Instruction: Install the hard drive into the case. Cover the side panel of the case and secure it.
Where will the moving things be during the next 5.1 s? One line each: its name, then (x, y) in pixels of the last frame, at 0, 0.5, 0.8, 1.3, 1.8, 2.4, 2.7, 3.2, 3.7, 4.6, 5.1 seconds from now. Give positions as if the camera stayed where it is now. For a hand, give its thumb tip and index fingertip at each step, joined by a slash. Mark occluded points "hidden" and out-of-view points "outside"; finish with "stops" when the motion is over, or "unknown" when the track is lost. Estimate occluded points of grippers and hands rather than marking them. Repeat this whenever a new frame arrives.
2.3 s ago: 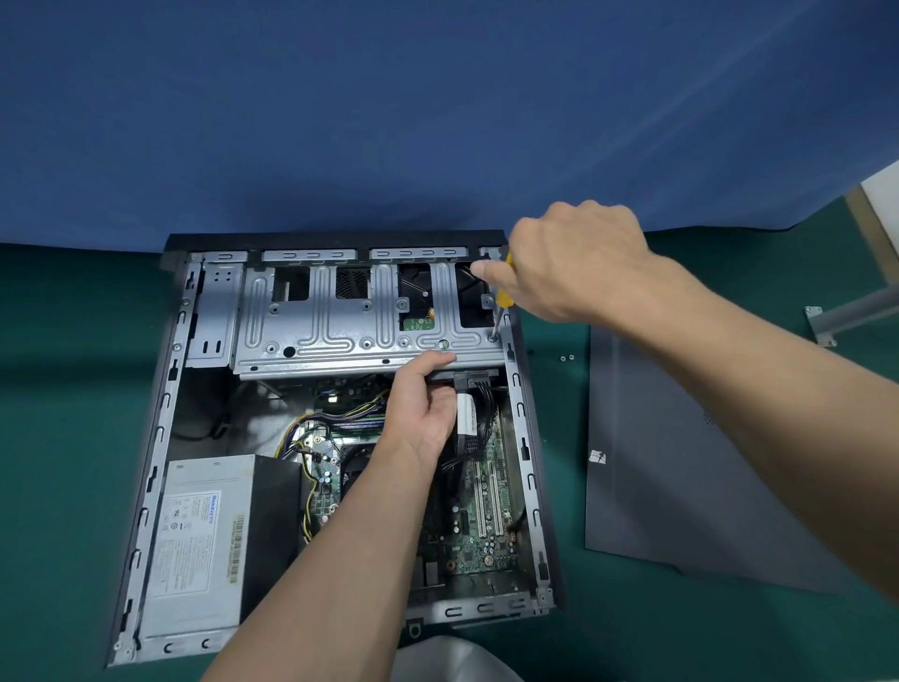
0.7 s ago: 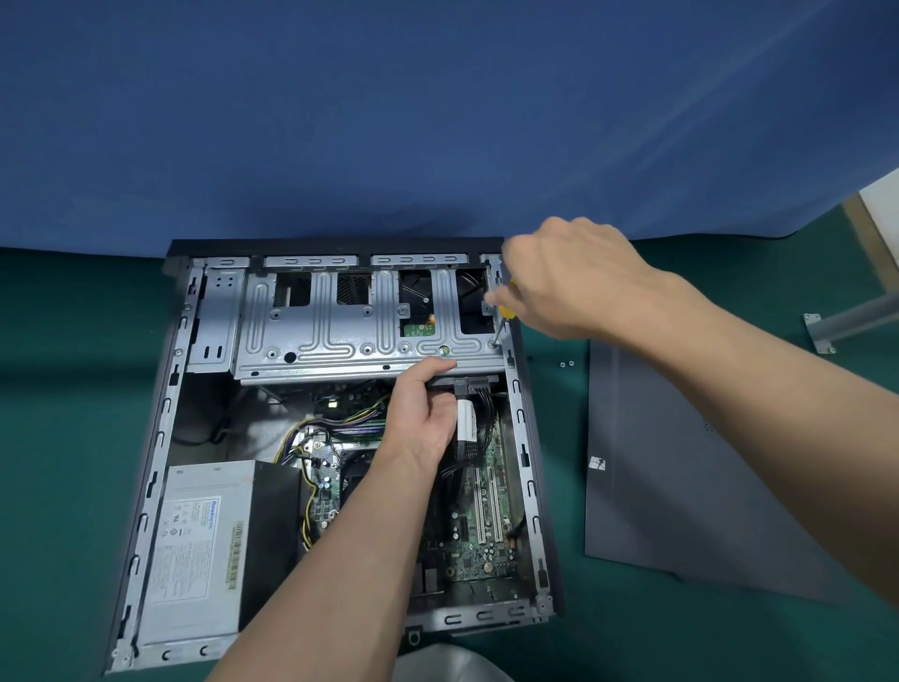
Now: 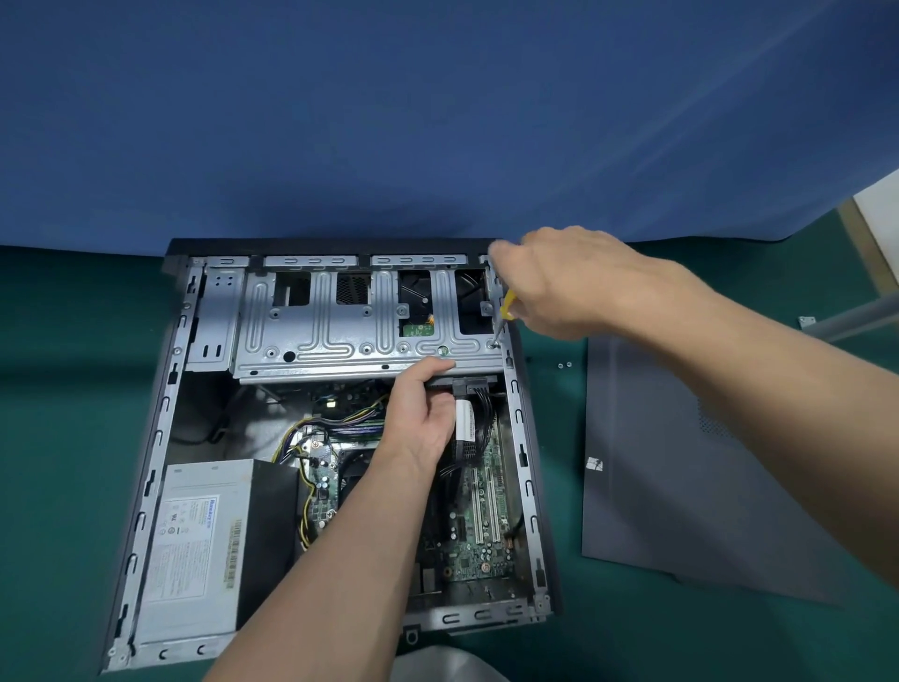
yellow-handled screwdriver: (507, 304) (518, 317) (495, 333) (506, 318) hidden hidden hidden (572, 488) (554, 527) stops
dark gray side panel: (700, 471) (700, 471) (700, 471) (700, 471) (700, 471) (700, 471) (700, 471) (700, 471) (700, 471) (741, 453) (734, 400)
left hand: (460, 366)/(447, 356) (462, 364)/(450, 354) (462, 364)/(447, 358) (462, 366)/(449, 358) (463, 368)/(449, 358) (463, 366)/(448, 357) (458, 365)/(449, 367) (513, 408)/(445, 383) (575, 498)/(522, 431) (571, 530)/(552, 482) (563, 466)/(595, 475)
right hand: (503, 291)/(532, 277) (503, 295)/(545, 301) (497, 296)/(520, 302) (523, 289)/(537, 311) (492, 306)/(516, 305) (497, 291)/(511, 300) (521, 301)/(534, 314) (576, 496)/(570, 480) (589, 506)/(581, 491) (685, 490)/(669, 479) (661, 468)/(677, 449)

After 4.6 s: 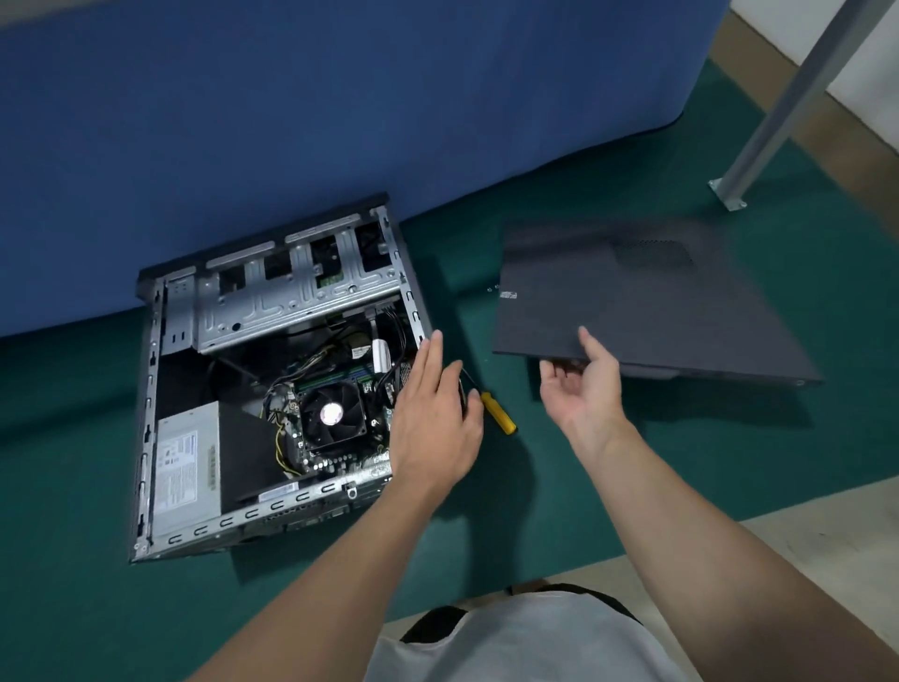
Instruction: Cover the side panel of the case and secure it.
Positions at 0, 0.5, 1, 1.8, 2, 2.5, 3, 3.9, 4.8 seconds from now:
dark gray side panel: (635, 295) (574, 236) (355, 300) (309, 373) (307, 372) (314, 373) (316, 388) (347, 398) (343, 373)
left hand: (471, 384)/(456, 356) (407, 311)/(445, 316) (192, 432)/(187, 391) (191, 504)/(159, 468) (194, 496)/(157, 457) (183, 473)/(136, 441) (187, 499)/(139, 463) (213, 353)/(173, 325) (216, 316)/(178, 292)
right hand: (567, 329)/(563, 330) (493, 294)/(503, 276) (232, 437)/(246, 401) (310, 512)/(310, 537) (327, 483)/(330, 526) (363, 413)/(415, 361) (370, 430)/(428, 374) (329, 307)/(375, 253) (323, 272)/(366, 226)

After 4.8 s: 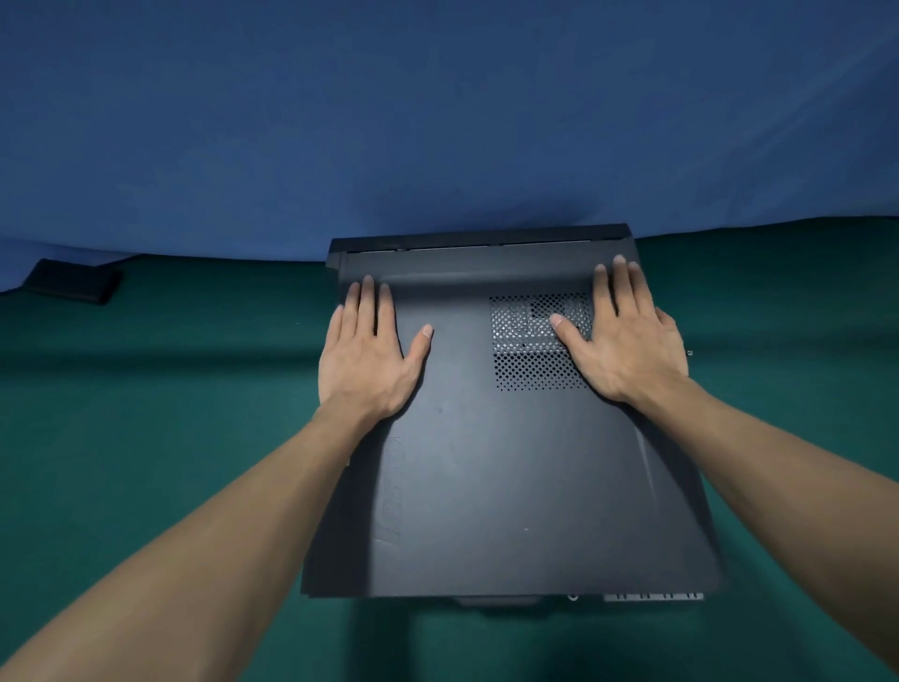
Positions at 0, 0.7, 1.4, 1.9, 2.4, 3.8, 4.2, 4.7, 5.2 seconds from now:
dark gray side panel: (501, 408) (498, 409) (489, 381) (496, 385) (496, 385) (483, 391) (481, 382) stops
left hand: (422, 327)/(377, 283) (421, 331)/(375, 287) (375, 477)/(322, 433) (358, 586)/(296, 534) (357, 586)/(305, 554) (472, 591)/(407, 528) (653, 492)/(601, 415) (694, 422)/(639, 357) (677, 425)/(627, 363)
right hand: (557, 313)/(602, 266) (554, 316)/(594, 270) (597, 484)/(621, 418) (623, 598)/(722, 516) (625, 602)/(709, 517) (602, 613)/(638, 484) (727, 506)/(706, 494) (729, 389)/(718, 381) (698, 358)/(693, 356)

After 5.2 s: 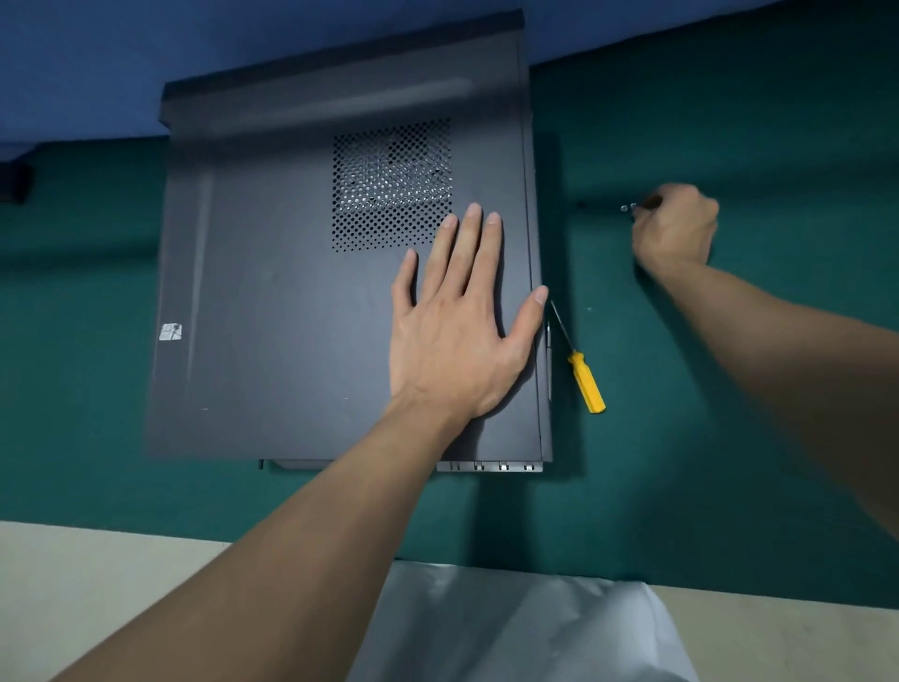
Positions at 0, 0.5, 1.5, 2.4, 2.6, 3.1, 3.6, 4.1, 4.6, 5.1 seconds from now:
yellow-handled screwdriver: (580, 366) (580, 366) (580, 366) (580, 366) (580, 366) (580, 366) (584, 367) (580, 408) (540, 541) (536, 544)
small silver screw: (634, 207) (624, 228) (544, 436) (510, 460) (509, 459) hidden hidden hidden (518, 452) (514, 457)
left hand: (532, 287)/(485, 212) (527, 286)/(480, 214) (462, 451)/(461, 362) (500, 475)/(517, 474) (507, 467)/(521, 470) (510, 447)/(518, 468) (514, 444)/(522, 458) (512, 446)/(519, 459) (517, 452)/(522, 459) (518, 454)/(518, 447)
right hand: (648, 210)/(647, 208) (637, 226)/(625, 226) (548, 443)/(540, 435) (518, 457)/(523, 462) (519, 461)/(522, 460) (586, 469)/(586, 452) (587, 405)/(610, 402) (580, 440)/(581, 433) (525, 558)/(508, 574) (525, 562)/(507, 589)

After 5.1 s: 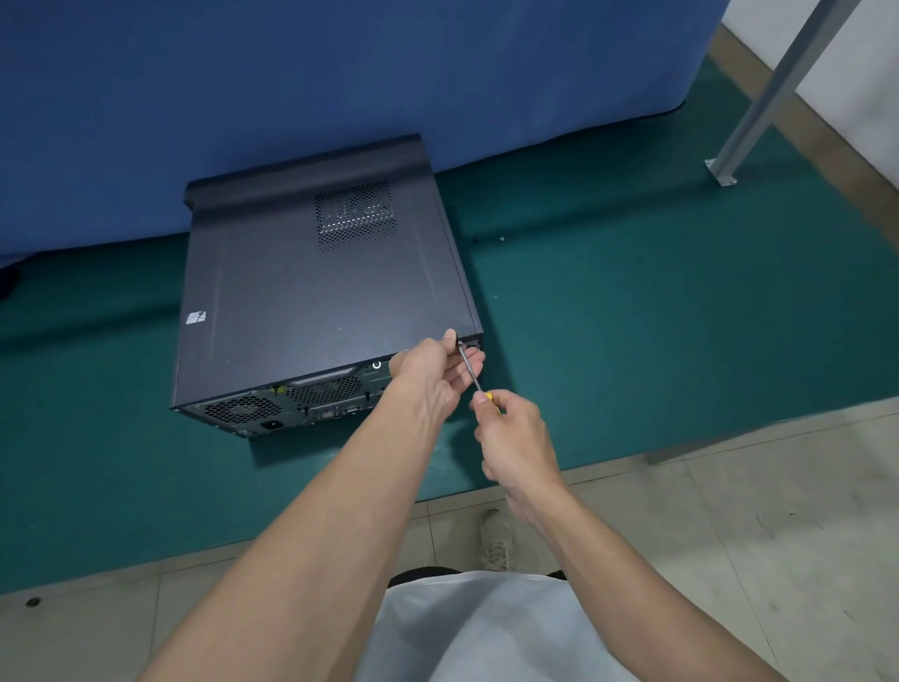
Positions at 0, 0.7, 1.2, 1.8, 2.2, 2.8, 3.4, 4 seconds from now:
yellow-handled screwdriver: (487, 395) (486, 408) (484, 415) (482, 406) (477, 402) (484, 405) (479, 421) (483, 398)
left hand: (463, 336)/(464, 348) (475, 355)/(478, 355) (470, 351)/(473, 354) (478, 347)/(479, 349) (478, 350)/(476, 350) stops
right hand: (480, 392)/(474, 418) (478, 382)/(474, 406) (474, 385)/(474, 408) (483, 387)/(473, 411) (472, 396)/(465, 420) (482, 386)/(466, 399) (467, 390)/(460, 409) (473, 391)/(471, 422)

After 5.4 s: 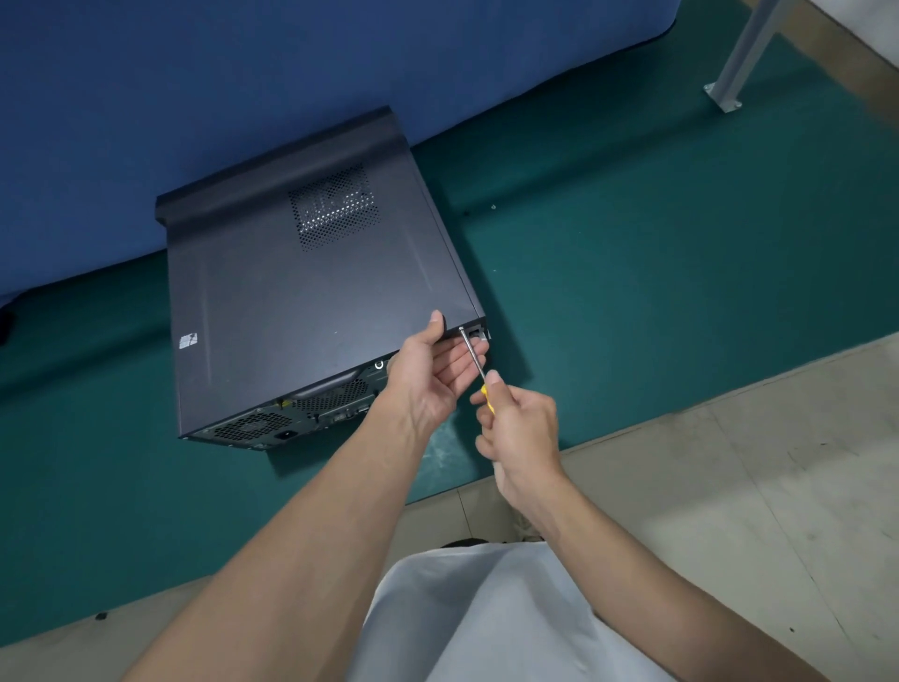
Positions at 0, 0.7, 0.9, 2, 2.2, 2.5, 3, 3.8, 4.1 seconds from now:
yellow-handled screwdriver: (486, 391) (548, 363) (534, 300) (502, 208) (506, 202) (482, 230) (356, 330) (299, 398) (290, 401)
small silver screw: (493, 207) (493, 207) (493, 207) (490, 215) (488, 210) (451, 249) (317, 338) hidden hidden
left hand: (450, 314)/(470, 341) (428, 306)/(438, 347) (427, 260)/(405, 259) (411, 246)/(377, 224) (411, 243)/(378, 224) (395, 261)/(402, 262) (320, 335)/(333, 337) (223, 409)/(241, 429) (229, 407)/(247, 426)
right hand: (489, 374)/(476, 409) (542, 338)/(529, 367) (523, 274)/(521, 295) (502, 211)/(498, 216) (497, 215)/(489, 214) (460, 250)/(460, 239) (328, 338)/(324, 341) (278, 404)/(278, 403) (272, 407)/(276, 403)

